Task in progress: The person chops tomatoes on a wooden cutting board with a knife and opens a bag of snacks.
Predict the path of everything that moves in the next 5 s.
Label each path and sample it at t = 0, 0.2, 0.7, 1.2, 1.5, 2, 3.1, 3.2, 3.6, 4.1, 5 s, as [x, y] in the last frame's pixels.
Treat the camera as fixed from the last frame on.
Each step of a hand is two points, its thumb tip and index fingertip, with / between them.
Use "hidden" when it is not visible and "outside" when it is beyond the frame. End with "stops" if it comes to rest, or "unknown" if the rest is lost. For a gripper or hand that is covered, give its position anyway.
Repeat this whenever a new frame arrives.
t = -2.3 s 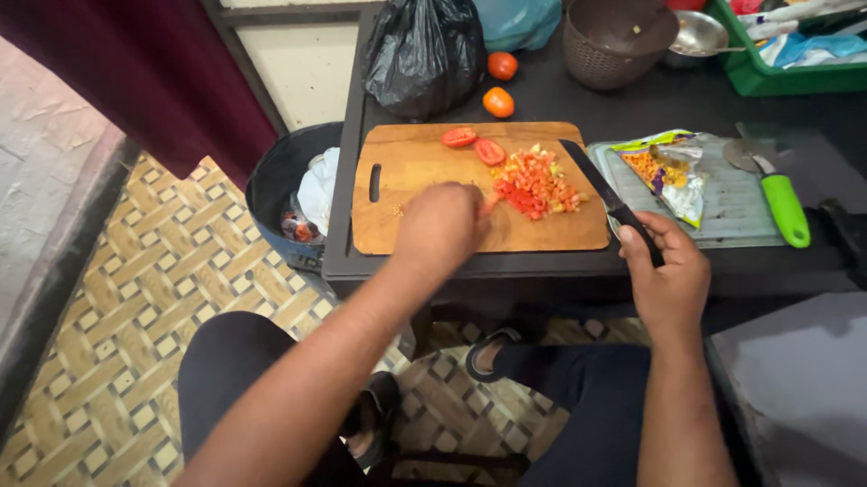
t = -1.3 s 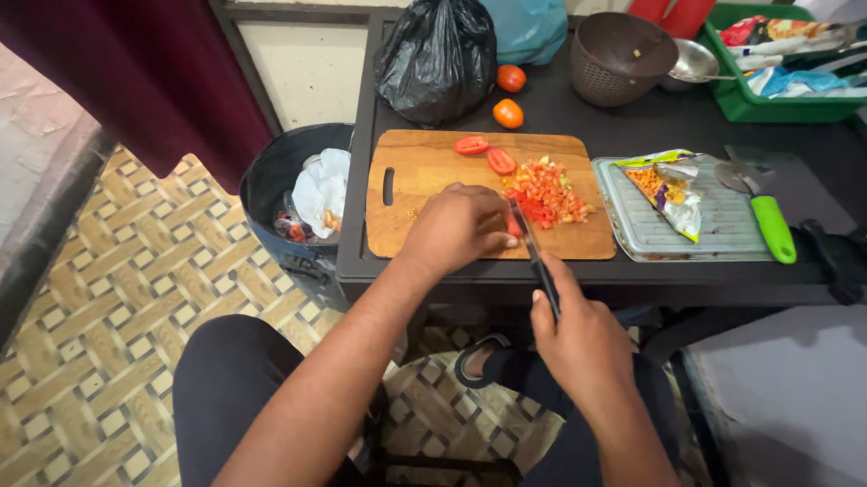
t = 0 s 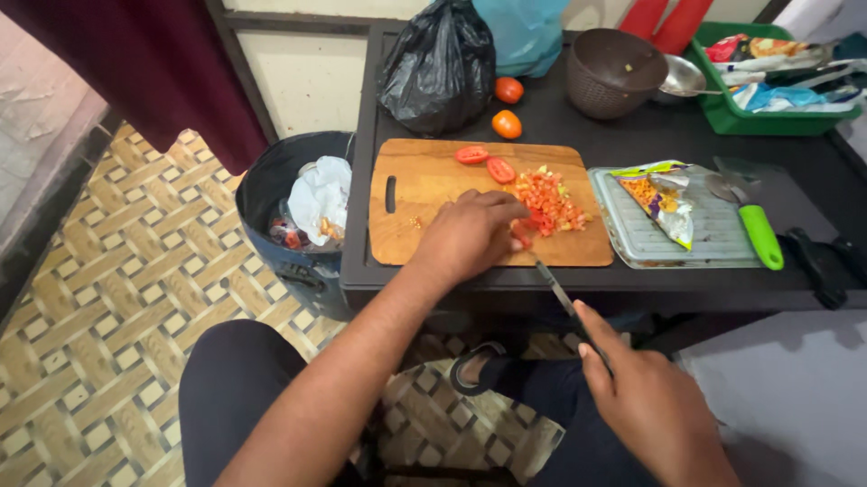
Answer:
black-handled knife: [558, 291] [563, 298] [550, 275] [543, 268] [540, 269] [541, 267] [537, 269] [530, 264] [541, 277] [521, 259] [531, 280]
tomato piece: [520, 234] [522, 240] [522, 237] [517, 233] [515, 229] [517, 227] [511, 228] [509, 228] [509, 226] [505, 228] [501, 224]
left hand: [515, 252]/[520, 216] [509, 238]/[523, 230] [513, 245]/[513, 234] [519, 237]/[513, 233] [515, 235]/[509, 230] [511, 233]/[508, 226] [510, 230]/[508, 223] [510, 231]/[507, 226] [505, 226]/[505, 220] [503, 227]/[503, 219] [499, 226]/[493, 221]
right hand: [583, 355]/[583, 300] [571, 344]/[577, 297] [556, 319]/[561, 275] [553, 318]/[558, 275] [548, 320]/[553, 273] [553, 312]/[557, 267] [545, 313]/[549, 269] [537, 300]/[542, 259] [559, 327]/[559, 280] [533, 296]/[535, 256] [549, 333]/[550, 287]

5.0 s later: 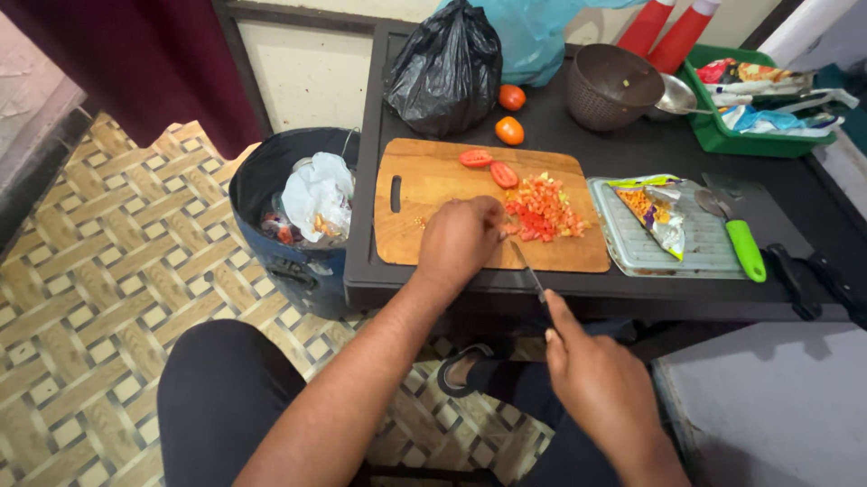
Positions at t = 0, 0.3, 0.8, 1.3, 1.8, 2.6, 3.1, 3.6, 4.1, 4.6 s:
black-handled knife: [538, 287] [526, 268] [538, 282] [516, 263] [535, 276] [595, 220] stops
yellow foil snack bag: [654, 210] [654, 210] [654, 210] [654, 210] [654, 210] [654, 210] [654, 210] [669, 210] [685, 291] [619, 406]
left hand: [503, 232]/[497, 226] [498, 229]/[496, 221] [499, 230]/[491, 219] [493, 227]/[495, 222] [506, 208]/[502, 200] [512, 217]/[504, 208] [515, 223]/[506, 212] [560, 332]/[557, 314] [570, 318]/[613, 332] [553, 373]/[584, 394]
right hand: [551, 339]/[552, 293] [533, 312]/[539, 272] [547, 329]/[548, 284] [517, 291]/[523, 252] [553, 313]/[550, 269] [619, 240]/[628, 214] [673, 218]/[692, 223] [696, 232]/[694, 223] [737, 323]/[726, 311] [669, 403]/[654, 382]

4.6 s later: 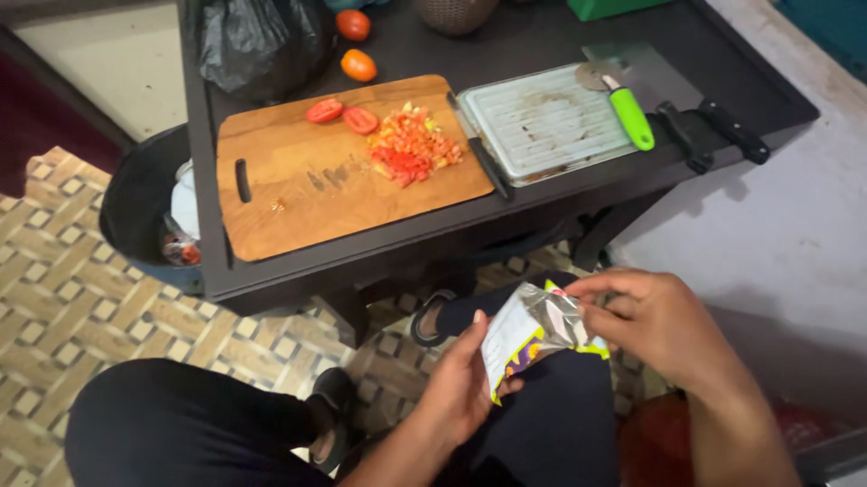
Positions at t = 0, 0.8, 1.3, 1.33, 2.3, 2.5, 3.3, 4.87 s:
yellow foil snack bag: [539, 331] [462, 381] [399, 370] [396, 370] [391, 361] [392, 368] [366, 367] [339, 405]
left hand: [477, 316]/[517, 325] [413, 345]/[450, 342] [337, 331]/[394, 321] [333, 329]/[389, 321] [335, 324]/[359, 334] [334, 328]/[357, 322] [285, 347]/[316, 332] [284, 371]/[329, 347]
right hand: [583, 315]/[568, 297] [481, 327]/[473, 301] [430, 325]/[420, 318] [424, 330]/[421, 314] [412, 329]/[386, 325] [417, 328]/[386, 322] [424, 319]/[382, 311] [443, 269]/[405, 263]

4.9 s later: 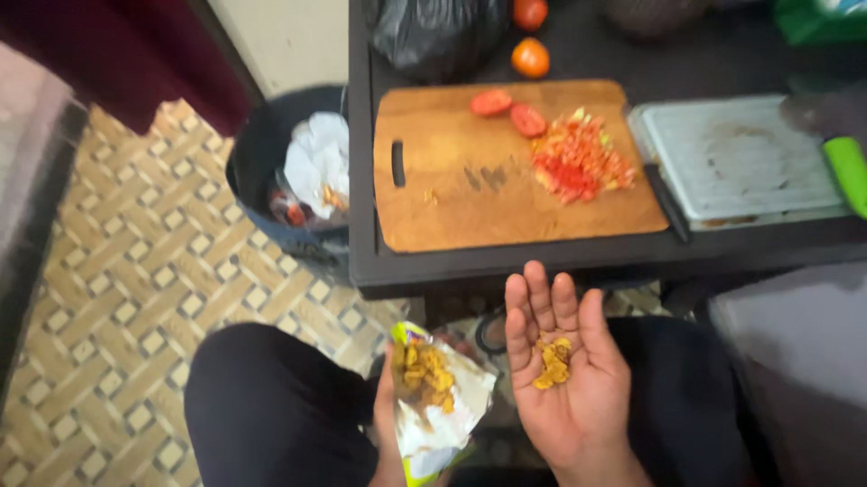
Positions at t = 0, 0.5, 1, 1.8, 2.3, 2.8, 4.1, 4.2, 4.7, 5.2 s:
black-handled knife: [652, 170] [652, 170] [652, 170] [652, 170] [652, 170] [652, 170] [665, 189] [672, 185] [597, 239] [590, 222]
yellow foil snack bag: [436, 399] hidden hidden [637, 378] [824, 165] [793, 138] [793, 151] stops
tomato half: [528, 120] [528, 120] [528, 120] [528, 120] [528, 120] [528, 120] [528, 133] [527, 131] [516, 168] [533, 217]
left hand: [389, 351]/[436, 339] [394, 95]/[452, 75] [412, 80]/[475, 56] [537, 334]/[614, 317] [720, 174]/[717, 170] [609, 206]/[614, 193] [512, 143]/[523, 127] [512, 138]/[522, 120] [513, 177]/[519, 157] [536, 237]/[531, 207]

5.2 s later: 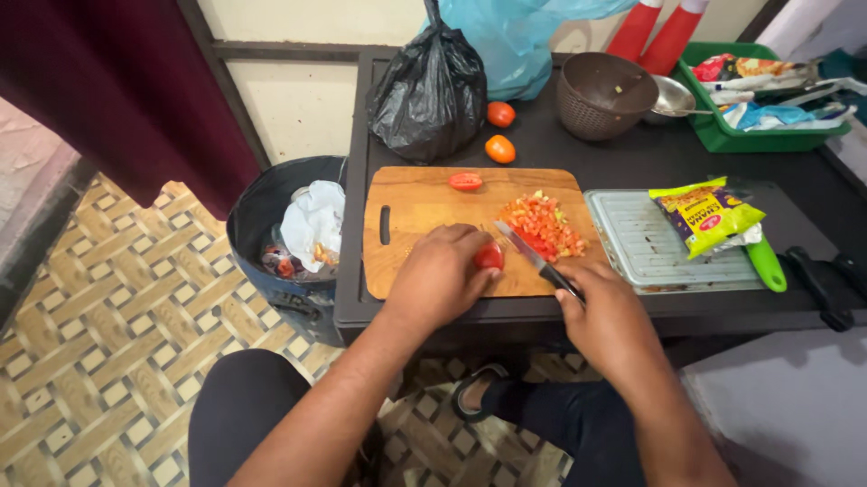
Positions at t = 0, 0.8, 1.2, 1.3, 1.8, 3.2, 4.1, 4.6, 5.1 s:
black-handled knife: [542, 266] [517, 289] [516, 299] [524, 311] [496, 267] [498, 280] [487, 268] [528, 333] [537, 308]
left hand: [492, 273]/[487, 249] [492, 277]/[493, 247] [490, 275]/[488, 254] [489, 275]/[487, 257] [486, 275]/[482, 256] [482, 275]/[478, 256] [480, 273]/[478, 256] [468, 249]/[469, 242] [501, 273]/[496, 263]
right hand: [562, 293]/[559, 269] [523, 326]/[528, 289] [523, 340]/[526, 303] [531, 347]/[531, 306] [504, 303]/[508, 267] [509, 320]/[511, 281] [497, 304]/[499, 266] [545, 375]/[543, 327] [541, 349]/[549, 306]

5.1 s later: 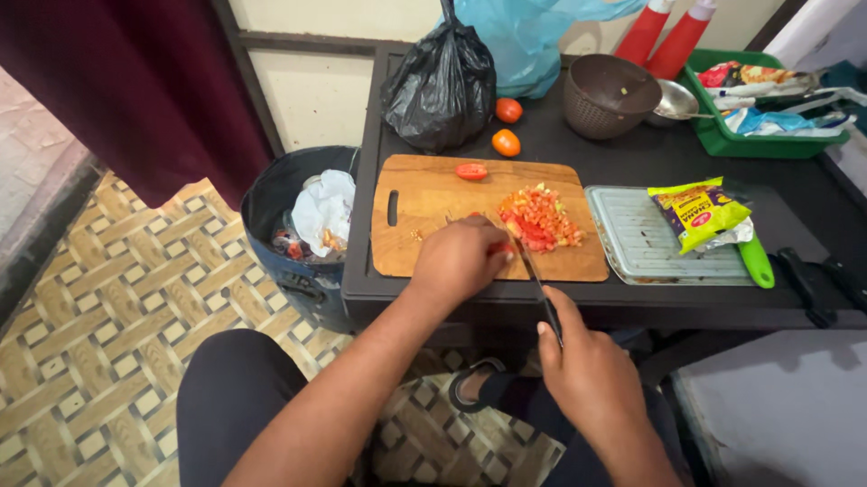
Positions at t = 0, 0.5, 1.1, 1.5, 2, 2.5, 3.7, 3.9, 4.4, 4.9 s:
black-handled knife: [540, 288] [518, 260] [532, 283] [522, 267] [537, 278] [515, 256] [522, 286] [536, 284] [515, 270] [533, 283]
right hand: [543, 329]/[553, 290] [522, 300]/[529, 264] [537, 326]/[542, 286] [527, 311]/[532, 271] [546, 318]/[549, 278] [521, 298]/[527, 259] [531, 332]/[530, 287] [549, 330]/[548, 288] [522, 309]/[525, 273] [546, 324]/[547, 285]

